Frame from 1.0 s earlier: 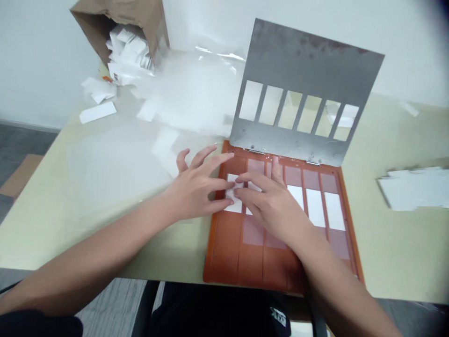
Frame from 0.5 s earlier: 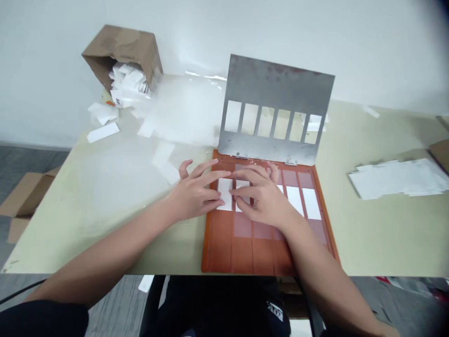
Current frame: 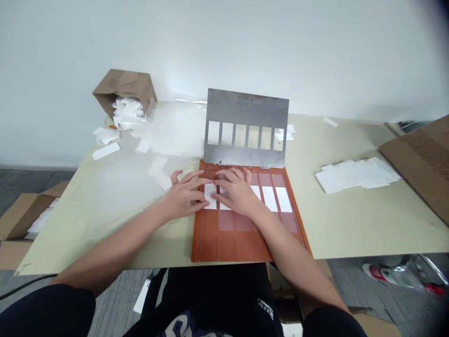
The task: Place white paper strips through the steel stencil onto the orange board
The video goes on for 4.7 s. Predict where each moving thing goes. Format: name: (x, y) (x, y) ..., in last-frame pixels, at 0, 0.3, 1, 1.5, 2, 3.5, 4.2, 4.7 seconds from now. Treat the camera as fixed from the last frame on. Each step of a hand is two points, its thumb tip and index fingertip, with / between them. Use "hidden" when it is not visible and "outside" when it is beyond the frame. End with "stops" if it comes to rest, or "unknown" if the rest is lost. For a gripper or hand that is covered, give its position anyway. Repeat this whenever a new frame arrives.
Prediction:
white paper strip with clear film: (210, 196) (210, 194) (343, 181) (338, 177) (339, 178) (323, 176) (338, 176) hidden
left hand: (209, 200)/(200, 205) (210, 200)/(209, 175) (228, 176)/(223, 154) (214, 181)/(214, 171) (216, 179)/(212, 169) (216, 180)/(219, 170) (217, 181)/(220, 179) (210, 187)/(224, 193)
right hand: (213, 193)/(213, 187) (211, 194)/(210, 184) (335, 179)/(345, 170) (331, 182)/(342, 178) (340, 180)/(346, 180) (323, 183)/(330, 177) (333, 180)/(339, 173) (235, 213)/(233, 202)

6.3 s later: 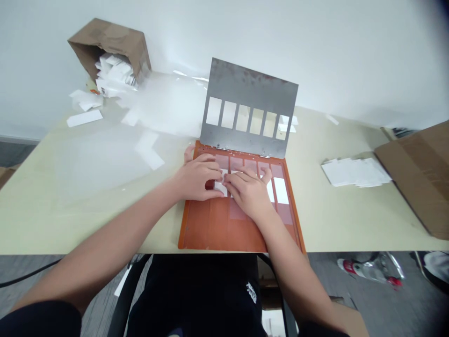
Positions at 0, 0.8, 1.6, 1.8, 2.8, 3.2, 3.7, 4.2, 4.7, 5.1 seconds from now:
left hand: (222, 194)/(217, 186) (231, 205)/(228, 195) (241, 221)/(227, 195) (241, 220)/(226, 198) (244, 220)/(226, 199) (247, 225)/(228, 196) (247, 228)/(226, 200) (249, 224)/(227, 200) (250, 226)/(229, 198) (249, 223)/(228, 196)
right hand: (228, 180)/(226, 185) (231, 180)/(225, 177) (231, 176)/(224, 173) (230, 168)/(223, 158) (228, 160)/(219, 155) (227, 177)/(219, 178) (226, 179)/(219, 183) (228, 179)/(223, 185) stops

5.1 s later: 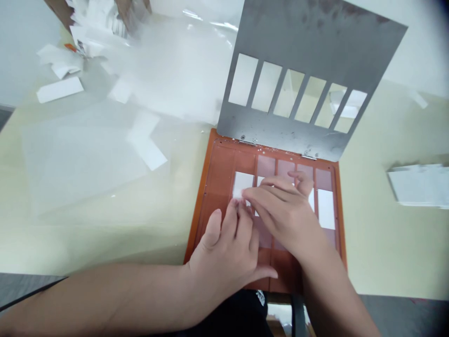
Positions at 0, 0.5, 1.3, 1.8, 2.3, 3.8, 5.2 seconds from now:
white paper strip with clear film: (243, 187) (242, 187) (243, 189) (240, 190) (257, 189) (425, 184) hidden
left hand: (280, 263)/(249, 212) (280, 264)/(250, 214) (262, 235)/(246, 216) (242, 203)/(242, 180) (259, 206)/(250, 169) (274, 198)/(281, 175) (270, 227)/(276, 193)
right hand: (256, 192)/(248, 203) (257, 196)/(248, 203) (271, 192)/(247, 178) (247, 183)/(247, 173) (257, 199)/(264, 176) (415, 183)/(426, 174) (273, 205)/(268, 204)

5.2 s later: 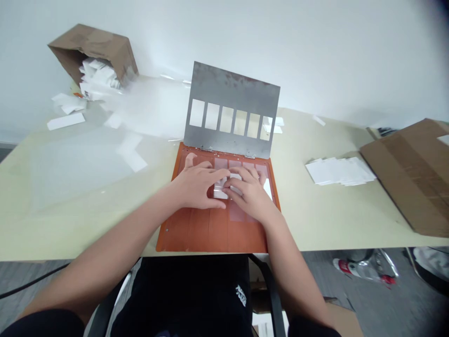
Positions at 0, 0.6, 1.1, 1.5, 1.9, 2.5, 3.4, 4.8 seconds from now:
left hand: (224, 204)/(226, 181) (222, 195)/(229, 175) (223, 197)/(226, 186) (233, 215)/(227, 201) (234, 216)/(226, 200) (237, 218)/(227, 198) (238, 215)/(227, 197) (238, 218)/(228, 202)
right hand: (225, 189)/(224, 191) (228, 182)/(225, 185) (229, 182)/(225, 186) (229, 180)/(226, 187) (229, 180)/(225, 187) (229, 180)/(226, 187) (226, 169)/(223, 165) (226, 182)/(219, 187)

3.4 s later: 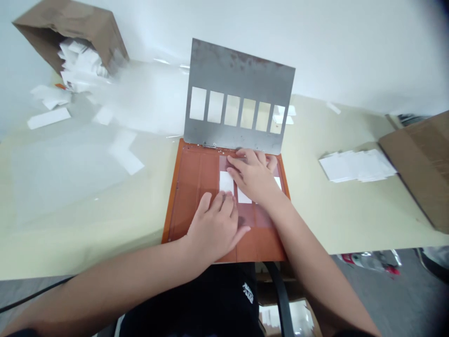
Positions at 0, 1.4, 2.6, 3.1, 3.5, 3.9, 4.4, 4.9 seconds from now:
left hand: (247, 221)/(234, 200) (247, 224)/(235, 206) (246, 228)/(237, 208) (248, 232)/(235, 211) (250, 226)/(234, 209) (244, 216)/(234, 207) (225, 189)/(220, 173) (227, 193)/(217, 173)
right hand: (232, 168)/(229, 162) (232, 183)/(225, 188) (234, 186)/(224, 189) (232, 191)/(226, 192) (232, 190)/(220, 189) (252, 185)/(232, 190) (230, 181)/(230, 172) (230, 183)/(230, 176)

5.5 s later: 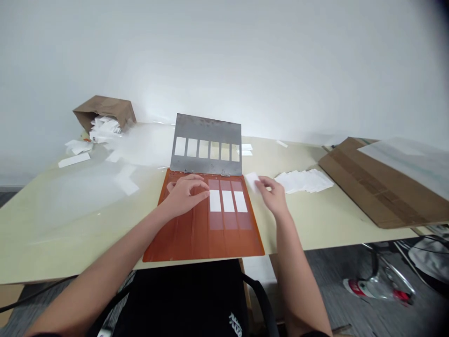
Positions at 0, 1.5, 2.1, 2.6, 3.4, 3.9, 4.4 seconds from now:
left hand: (208, 190)/(207, 193) (196, 195)/(212, 199) (198, 192)/(205, 198) (199, 193)/(206, 199) (201, 194)/(208, 200) (203, 198)/(212, 203) (213, 213)/(214, 206)
right hand: (256, 182)/(253, 182) (223, 199)/(222, 201) (218, 214)/(226, 195) (217, 213)/(224, 196) (217, 211)/(224, 198) (218, 212)/(224, 197) (217, 218)/(218, 202)

